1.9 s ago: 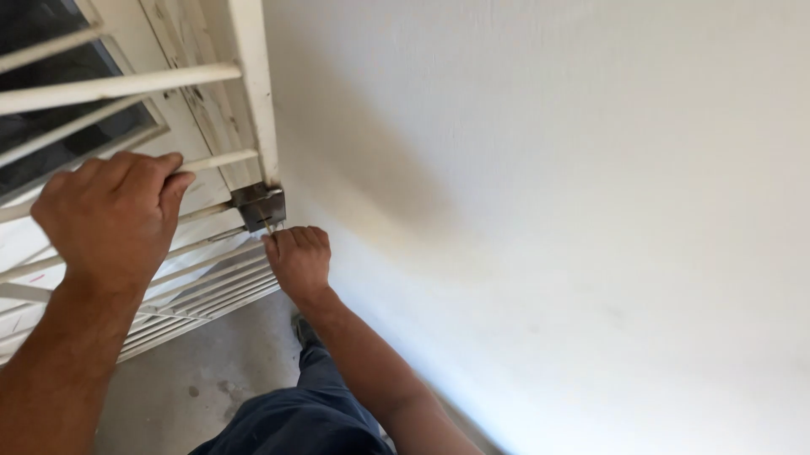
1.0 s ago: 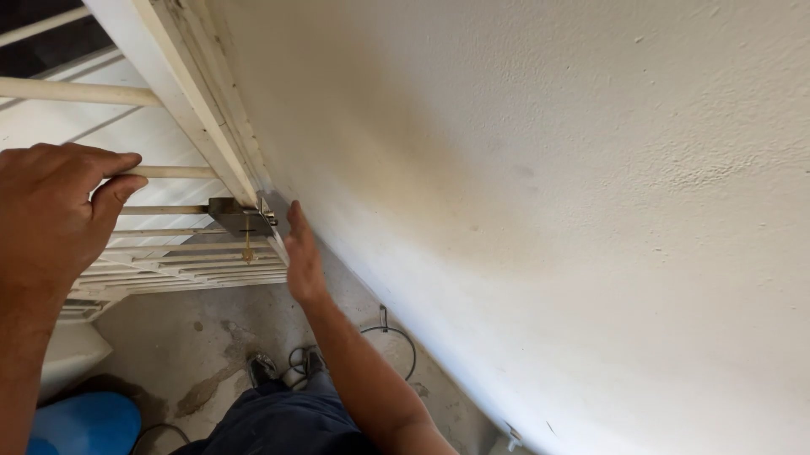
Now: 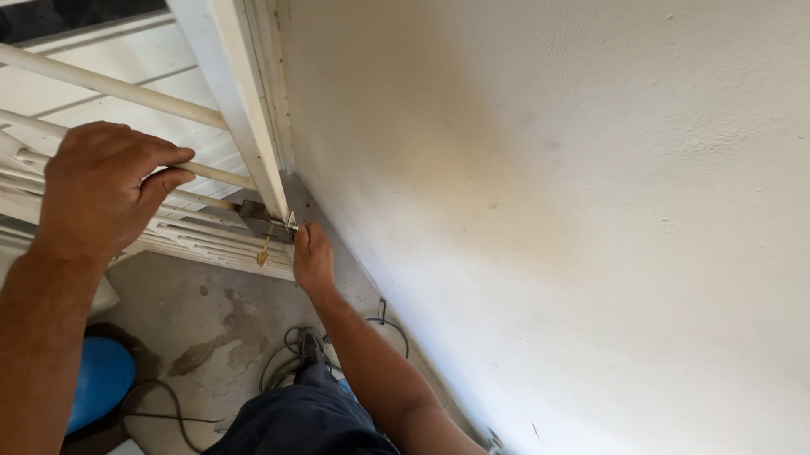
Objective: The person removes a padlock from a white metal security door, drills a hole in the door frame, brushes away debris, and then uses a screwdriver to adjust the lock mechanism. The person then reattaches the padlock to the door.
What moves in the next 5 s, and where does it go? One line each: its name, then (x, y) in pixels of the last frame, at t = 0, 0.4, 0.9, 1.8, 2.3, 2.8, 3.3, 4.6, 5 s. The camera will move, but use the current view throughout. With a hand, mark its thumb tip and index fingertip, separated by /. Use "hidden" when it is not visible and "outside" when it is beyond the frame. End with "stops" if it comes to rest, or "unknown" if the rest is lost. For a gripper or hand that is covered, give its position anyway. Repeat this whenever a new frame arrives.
white barred metal security door: (158, 196) (167, 196) (131, 239) stops
left hand: (193, 174)/(184, 155) (188, 205)/(179, 179) outside outside outside outside outside outside outside
right hand: (303, 228)/(302, 243) (293, 295)/(310, 257) outside/(258, 452) outside outside outside outside outside outside

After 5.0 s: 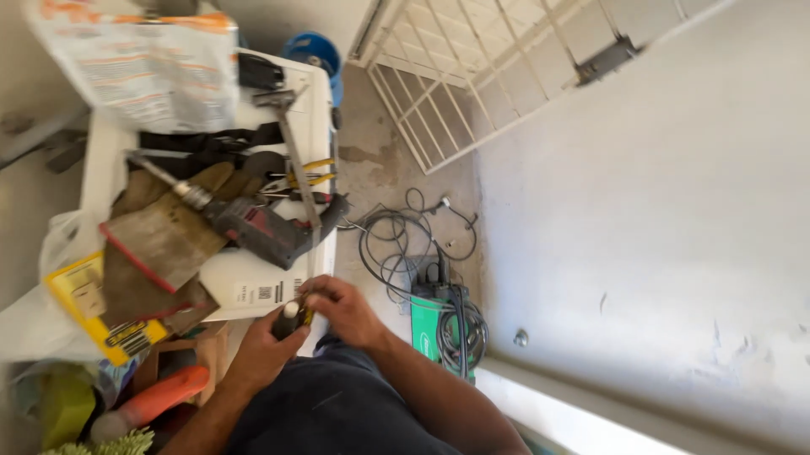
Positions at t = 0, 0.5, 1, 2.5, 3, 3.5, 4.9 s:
yellow and black screwdriver: (308, 310) (458, 281) (540, 259) (609, 139) (640, 175) (587, 194) (588, 55)
small dark squeeze bottle: (285, 324) (426, 290) (515, 272) (577, 136) (599, 168) (557, 167) (565, 27)
small white bottle cap: (291, 308) hidden hidden (608, 136) hidden hidden hidden
left hand: (305, 327)/(302, 323) (435, 302)/(431, 284) (508, 287)/(496, 270) (573, 156)/(560, 159) (582, 186)/(576, 189) (569, 177)/(560, 181) (570, 34)/(572, 38)
right hand: (311, 299)/(302, 289) (460, 285)/(465, 293) (548, 268)/(544, 280) (615, 136)/(602, 133) (650, 170)/(629, 163) (580, 194)/(573, 191) (586, 47)/(569, 61)

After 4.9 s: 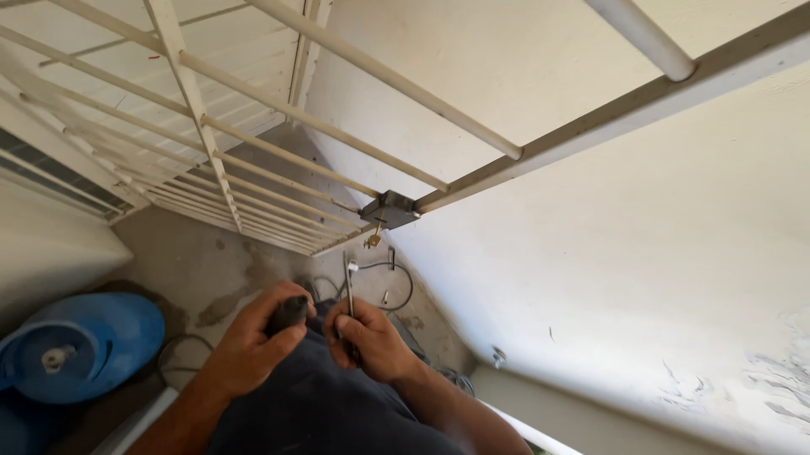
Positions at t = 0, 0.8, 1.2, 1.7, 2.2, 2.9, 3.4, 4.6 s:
yellow and black screwdriver: (351, 310) (448, 299) (501, 300) (509, 292) (512, 290) (511, 292) (508, 291) (488, 301)
small dark squeeze bottle: (287, 315) (372, 314) (389, 320) (411, 310) (420, 308) (420, 311) (418, 309) (429, 292)
left hand: (300, 329)/(311, 312) (386, 325)/(385, 297) (402, 332)/(389, 298) (415, 321)/(412, 297) (424, 316)/(420, 297) (422, 319)/(419, 301) (421, 317)/(418, 298) (430, 298)/(421, 284)
right hand: (338, 321)/(330, 337) (468, 304)/(446, 295) (514, 300)/(514, 283) (527, 291)/(525, 277) (528, 287)/(527, 274) (527, 290)/(526, 274) (523, 292)/(521, 274) (501, 309)/(491, 295)

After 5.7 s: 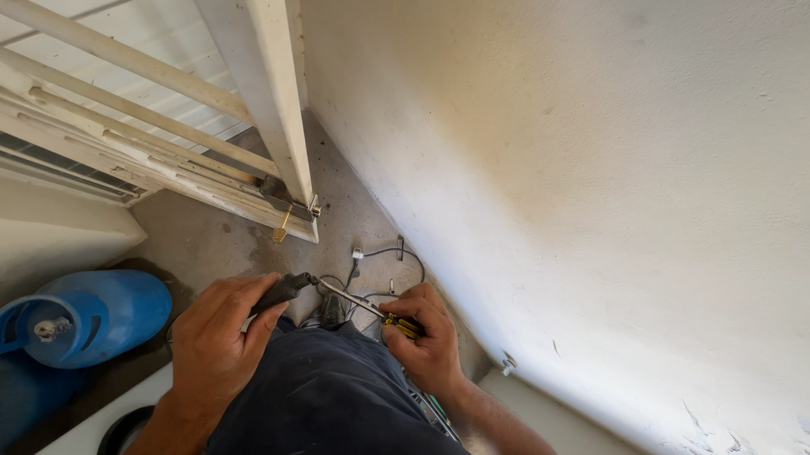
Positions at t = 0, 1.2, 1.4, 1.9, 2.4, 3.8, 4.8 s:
yellow and black screwdriver: (377, 312) (371, 307) (368, 309) (364, 302) (343, 276) (305, 257) (312, 256)
left hand: (287, 302)/(275, 277) (277, 299)/(270, 265) (279, 299)/(271, 264) (286, 302)/(287, 269) (292, 305)/(293, 280) (295, 314)/(299, 293) (294, 317)/(299, 296)
right hand: (387, 325)/(383, 309) (379, 318)/(375, 302) (376, 318)/(372, 303) (382, 311)/(361, 310) (349, 286)/(343, 281) (307, 270)/(302, 265) (314, 269)/(306, 264)

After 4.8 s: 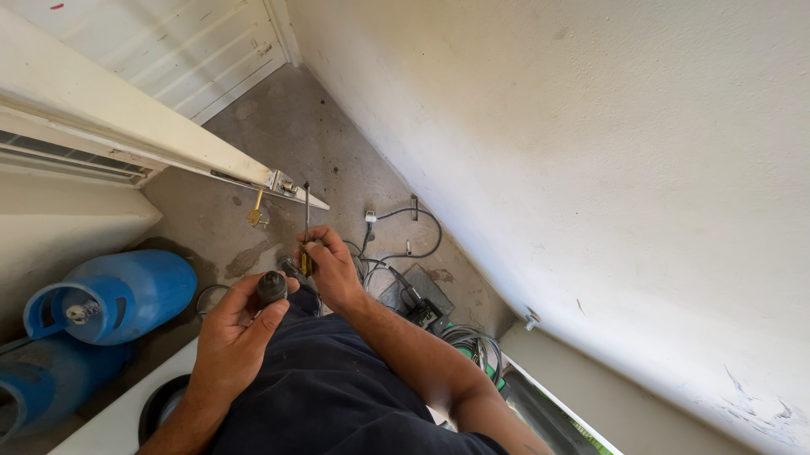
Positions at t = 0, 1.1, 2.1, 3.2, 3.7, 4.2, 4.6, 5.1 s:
right hand: (310, 245)/(301, 241) (302, 246)/(296, 244) (298, 248)/(295, 245) (298, 251)/(297, 247) (290, 249)/(291, 244) (292, 249)/(293, 246) (292, 251)/(293, 247) (302, 256)/(297, 252)

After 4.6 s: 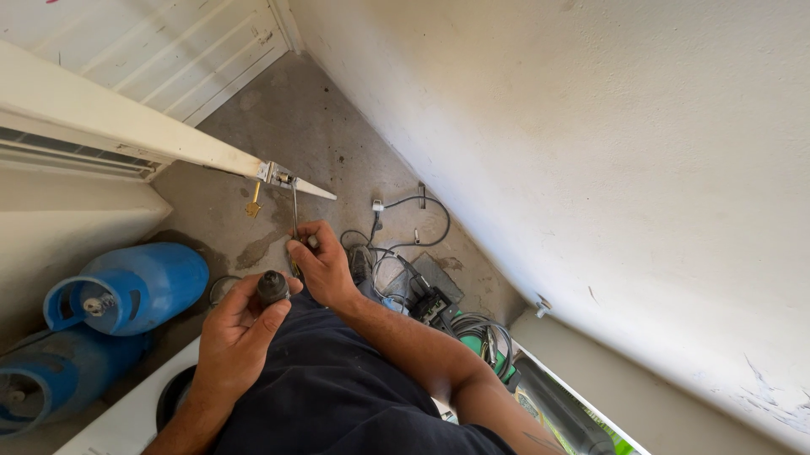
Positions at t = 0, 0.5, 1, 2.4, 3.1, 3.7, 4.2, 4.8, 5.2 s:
yellow and black screwdriver: (296, 227) (303, 233) (302, 236) (304, 233) (304, 234) (304, 236) (307, 235) (316, 238) (308, 236)
right hand: (294, 244)/(295, 239) (304, 248)/(299, 244) (306, 251)/(297, 250) (310, 246)/(300, 245) (310, 248)/(299, 246) (310, 250)/(299, 248) (312, 246)/(301, 245) (322, 248)/(315, 246) (309, 238)/(299, 248)

